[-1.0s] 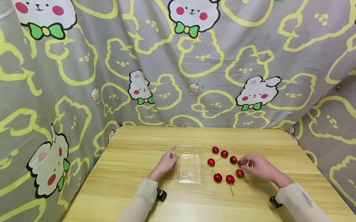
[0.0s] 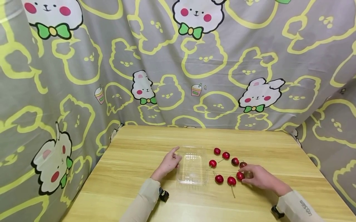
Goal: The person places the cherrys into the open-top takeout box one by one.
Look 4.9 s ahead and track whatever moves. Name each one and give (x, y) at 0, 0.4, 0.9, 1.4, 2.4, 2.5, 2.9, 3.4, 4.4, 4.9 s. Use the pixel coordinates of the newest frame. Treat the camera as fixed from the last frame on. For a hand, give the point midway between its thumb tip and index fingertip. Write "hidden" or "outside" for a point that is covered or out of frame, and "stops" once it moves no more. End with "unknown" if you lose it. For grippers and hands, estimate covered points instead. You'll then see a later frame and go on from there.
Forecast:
red cherry: (240, 176) (241, 176) (241, 170) (233, 162) (208, 152) (206, 152) (200, 151) (196, 152) (190, 157) (190, 157)
right hand: (241, 178) (241, 179) (241, 174) (232, 165) (208, 156) (205, 155) (199, 154) (194, 154) (190, 159) (190, 159)

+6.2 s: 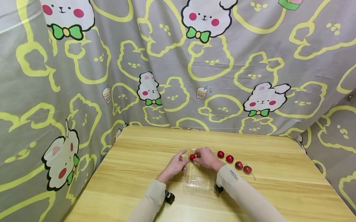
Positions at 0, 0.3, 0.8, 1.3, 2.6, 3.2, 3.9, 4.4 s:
red cherry: (248, 170) (248, 170) (248, 170) (248, 170) (248, 169) (248, 168) (249, 162) (238, 159)
right hand: (194, 159) (196, 158) (205, 157) (227, 154) (249, 167) (248, 170) (249, 164) (238, 160)

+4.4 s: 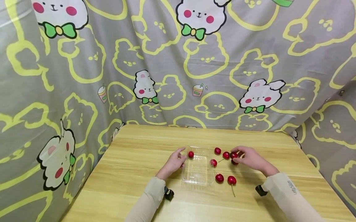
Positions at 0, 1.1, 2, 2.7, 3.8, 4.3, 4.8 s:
red cherry: (234, 155) (207, 156) (198, 159) (196, 159) (193, 160) stops
right hand: (234, 157) (206, 158) (196, 160) (194, 161) stops

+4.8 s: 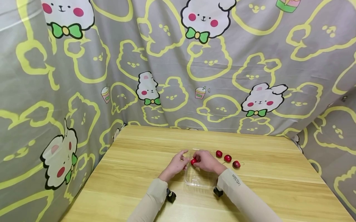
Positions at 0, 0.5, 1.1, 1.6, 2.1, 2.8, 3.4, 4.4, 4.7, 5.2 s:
red cherry: (236, 165) (236, 165) (236, 165) (236, 165) (236, 165) (236, 165) (237, 164) (238, 162) (236, 160) (230, 157)
right hand: (194, 163) (194, 163) (193, 163) (200, 160) (221, 154) (238, 161) (237, 165) (238, 164) (236, 162) (228, 160)

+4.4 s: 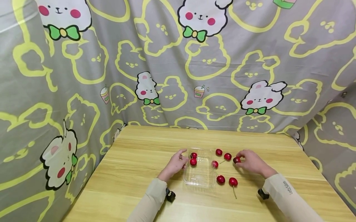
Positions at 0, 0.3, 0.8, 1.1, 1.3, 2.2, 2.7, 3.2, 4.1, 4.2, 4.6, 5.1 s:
red cherry: (237, 160) (236, 158) (229, 155) (221, 156) (217, 156) (203, 160) (199, 165) (197, 168) (194, 169) stops
right hand: (237, 163) (235, 161) (227, 158) (221, 159) (217, 159) (202, 162) (198, 167) (196, 170) stops

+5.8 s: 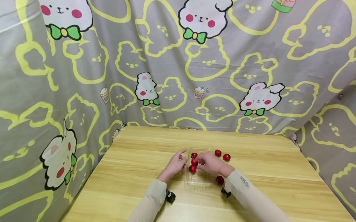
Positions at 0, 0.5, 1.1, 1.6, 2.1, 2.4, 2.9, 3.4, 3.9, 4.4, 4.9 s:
red cherry: (231, 182) (231, 182) (231, 182) (232, 181) (233, 181) (233, 180) (232, 175) (227, 168) (213, 165) (203, 167) (199, 171)
right hand: (196, 167) (209, 162) (225, 172) (230, 181) (231, 183) (231, 182) (231, 177) (226, 169) (211, 167) (202, 170) (197, 173)

